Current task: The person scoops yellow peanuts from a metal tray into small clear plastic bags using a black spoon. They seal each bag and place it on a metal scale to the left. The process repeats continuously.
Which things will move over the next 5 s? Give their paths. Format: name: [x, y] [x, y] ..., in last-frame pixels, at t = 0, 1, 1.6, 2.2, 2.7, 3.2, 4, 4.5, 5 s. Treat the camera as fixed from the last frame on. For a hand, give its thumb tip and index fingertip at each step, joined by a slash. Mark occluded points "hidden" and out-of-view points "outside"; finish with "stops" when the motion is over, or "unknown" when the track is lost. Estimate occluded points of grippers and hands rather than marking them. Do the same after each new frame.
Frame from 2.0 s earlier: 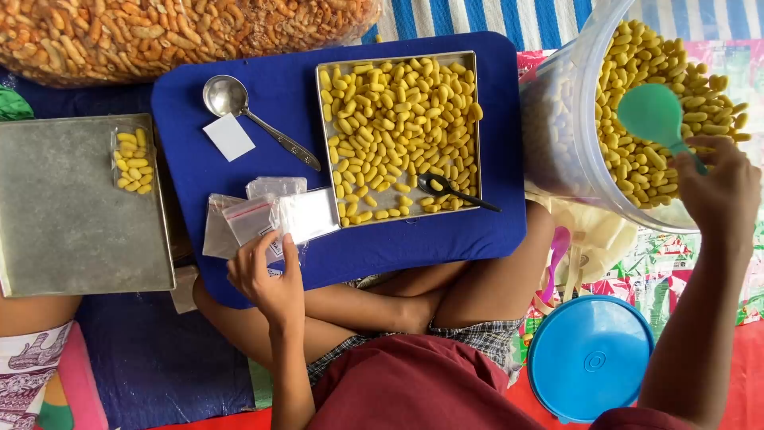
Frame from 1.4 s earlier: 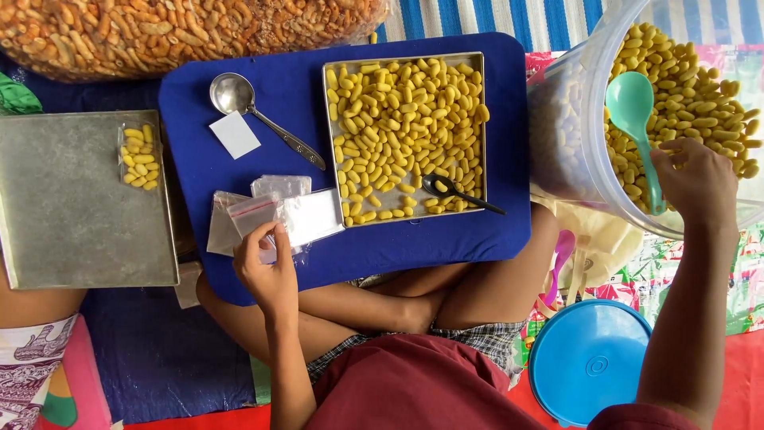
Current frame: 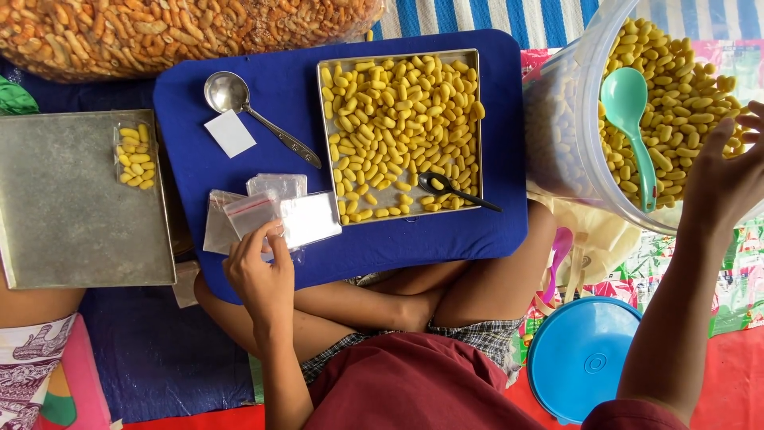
small clear plastic bag: [307, 220] [310, 219] [306, 220] [288, 224] [243, 220] [257, 228] [359, 247] [379, 250] [363, 241]
left hand: [271, 241]/[284, 226] [287, 225]/[284, 224] [282, 232]/[275, 218] [271, 221]/[270, 221] [212, 229]/[212, 219] [258, 241]/[235, 234] [371, 249]/[339, 224] [379, 256]/[374, 242] [378, 251]/[363, 238]
right hand: [733, 122]/[752, 106] [735, 122]/[747, 107] [733, 123]/[745, 109] [731, 122]/[743, 108] [735, 121]/[747, 108] outside [373, 270]/[378, 245] [389, 252]/[396, 227] [436, 229]/[452, 210]

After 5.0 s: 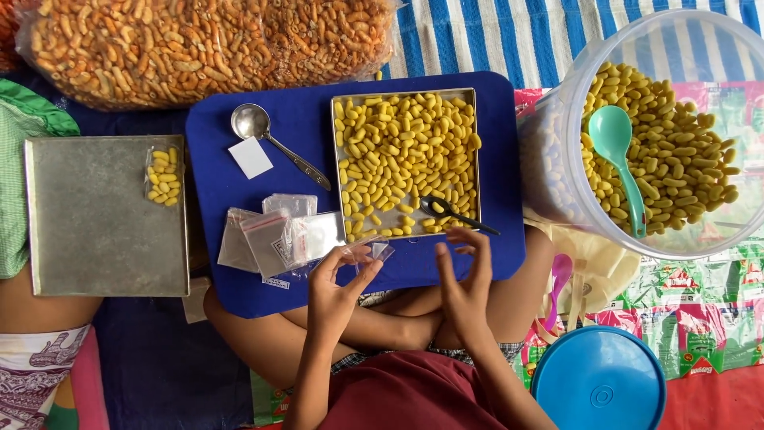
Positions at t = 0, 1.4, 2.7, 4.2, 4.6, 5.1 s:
black plastic spoon: [457, 216] [424, 200] [451, 189] [443, 176] [452, 172] [462, 171]
small clear plastic bag: [369, 253] [349, 243] [368, 200] [392, 202] [388, 200] [382, 204]
left hand: [382, 264]/[369, 251] [361, 259]/[350, 245] [383, 217]/[375, 204] [397, 215]/[395, 196] [397, 215]/[392, 196] [395, 213]/[393, 206]
right hand: [437, 245]/[451, 227] [444, 203]/[446, 196] [482, 182]/[469, 187] [467, 154]/[457, 165] [482, 149]/[470, 160] [496, 149]/[481, 159]

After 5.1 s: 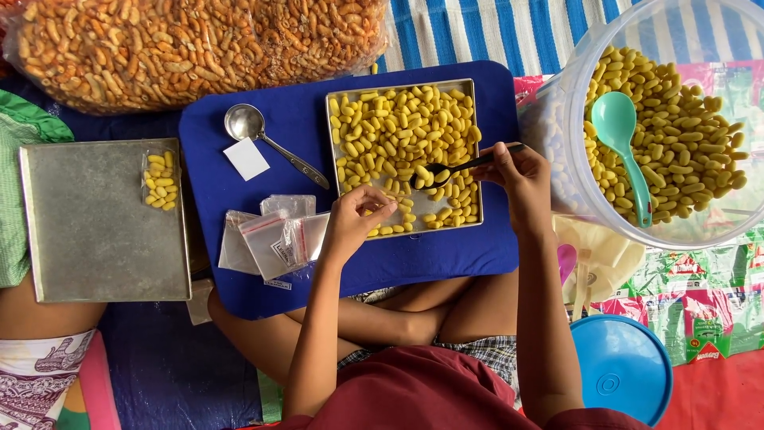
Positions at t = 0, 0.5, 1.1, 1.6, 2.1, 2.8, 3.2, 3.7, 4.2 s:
black plastic spoon: [463, 165] [468, 168] [476, 172] [460, 176] [474, 173] [479, 173] [481, 176] [464, 182] [455, 180]
small clear plastic bag: [382, 202] [379, 201] [371, 195] [382, 196] [380, 197] [390, 187] [384, 193] [386, 193] [378, 192]
left hand: [396, 210]/[393, 204] [390, 201]/[381, 202] [385, 198]/[354, 164] [400, 207]/[384, 181] [395, 204]/[389, 196] [393, 207]/[384, 200] [385, 203]/[379, 189] [387, 200]/[380, 194] [390, 199]/[379, 181]
right hand: [497, 141]/[483, 152] [507, 147]/[490, 157] [517, 151]/[500, 161] [499, 154]/[483, 164] [518, 154]/[499, 161] [523, 156]/[504, 163] [523, 157]/[505, 166] [503, 161]/[487, 171] [492, 160]/[477, 169]

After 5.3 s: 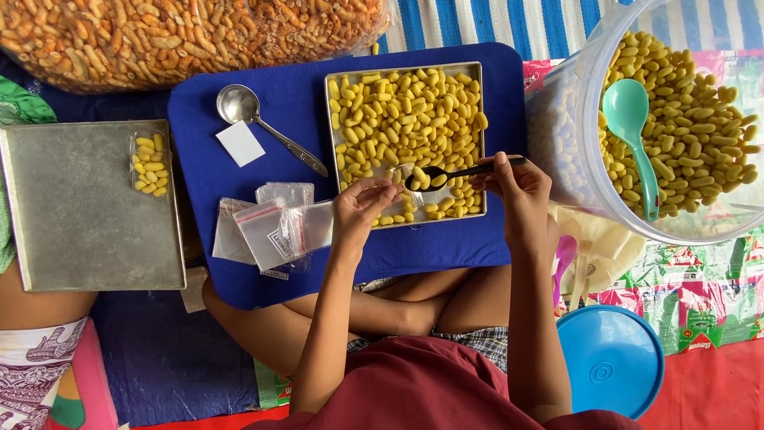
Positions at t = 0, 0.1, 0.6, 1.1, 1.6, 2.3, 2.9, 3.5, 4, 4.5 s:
left hand: [398, 190]/[391, 180] [399, 189]/[391, 179] [403, 191]/[395, 178] [400, 190]/[396, 173] [389, 177]/[395, 173] [393, 183]/[389, 171] [402, 191]/[385, 172] [412, 202]/[399, 177] [417, 205]/[408, 180] [405, 200]/[399, 176]
right hand: [499, 152]/[482, 161] [499, 153]/[482, 161] [490, 155]/[475, 163] [493, 151]/[477, 160] [495, 147]/[479, 157] [498, 150]/[482, 159] [502, 147]/[485, 157] [502, 145]/[486, 153] [465, 161]/[461, 169] [508, 163]/[488, 163]

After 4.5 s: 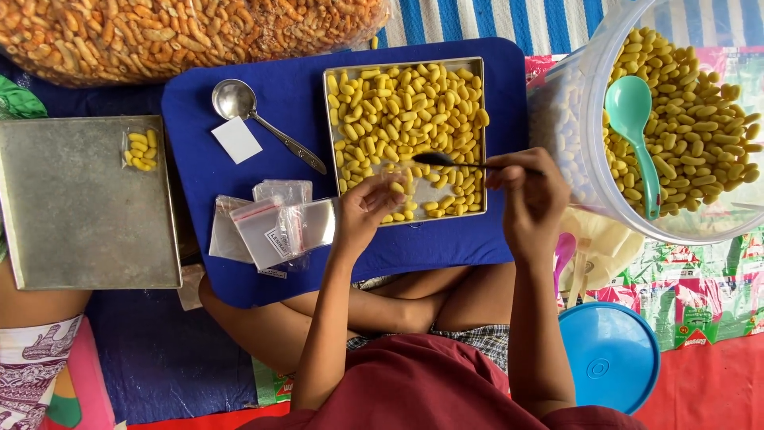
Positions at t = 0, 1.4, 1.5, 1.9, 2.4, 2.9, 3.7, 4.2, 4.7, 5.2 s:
black plastic spoon: [472, 165] [420, 172] [436, 167] [462, 156] [443, 165] [441, 169] [488, 164] [500, 168] [497, 176] [493, 173]
small clear plastic bag: [395, 186] [356, 182] [363, 179] [386, 183] [392, 187] [398, 186] [393, 186] [313, 192] [78, 169] [103, 141]
left hand: [405, 199]/[399, 175] [359, 190]/[350, 166] [365, 190]/[356, 167] [390, 196]/[385, 172] [400, 199]/[394, 173] [412, 201]/[400, 173] [401, 195]/[394, 174] [327, 206]/[310, 176] [90, 177]/[62, 162] [110, 146]/[80, 127]
right hand: [512, 164]/[491, 164] [449, 158]/[437, 166] [467, 153]/[455, 161] [503, 138]/[487, 147] [470, 144]/[461, 151] [460, 157]/[456, 161] [534, 160]/[516, 161] [548, 166]/[530, 168] [539, 173]/[527, 175] [533, 168]/[522, 171]

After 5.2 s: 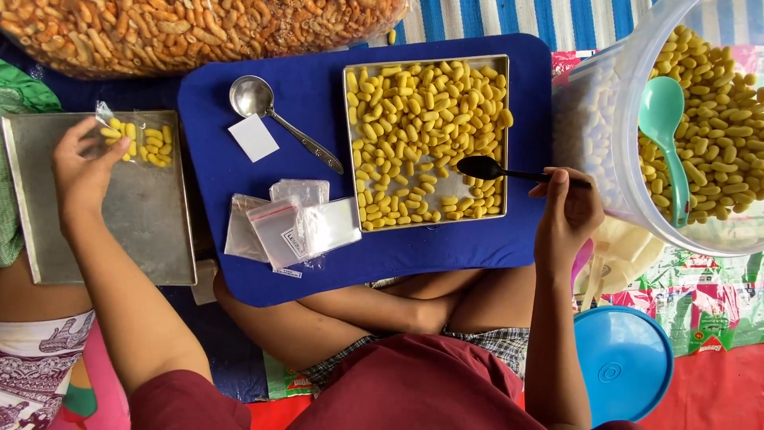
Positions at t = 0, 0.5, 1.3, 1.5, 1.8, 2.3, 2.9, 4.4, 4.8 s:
black plastic spoon: [518, 174] [513, 180] [514, 189] stops
small clear plastic bag: [328, 225] [328, 225] [328, 225] [328, 225] [328, 225] [328, 225] [327, 228] [263, 233] [261, 235]
left hand: [125, 139]/[95, 119] [272, 241]/[267, 236] [287, 251]/[296, 243] [288, 252]/[289, 246] [300, 247]/[301, 241] [295, 248]/[302, 244] [310, 242]/[304, 241] [245, 241]/[229, 243] [258, 245]/[253, 242]
right hand: [563, 171]/[550, 173] [555, 172]/[540, 178] [554, 181]/[539, 187] stops

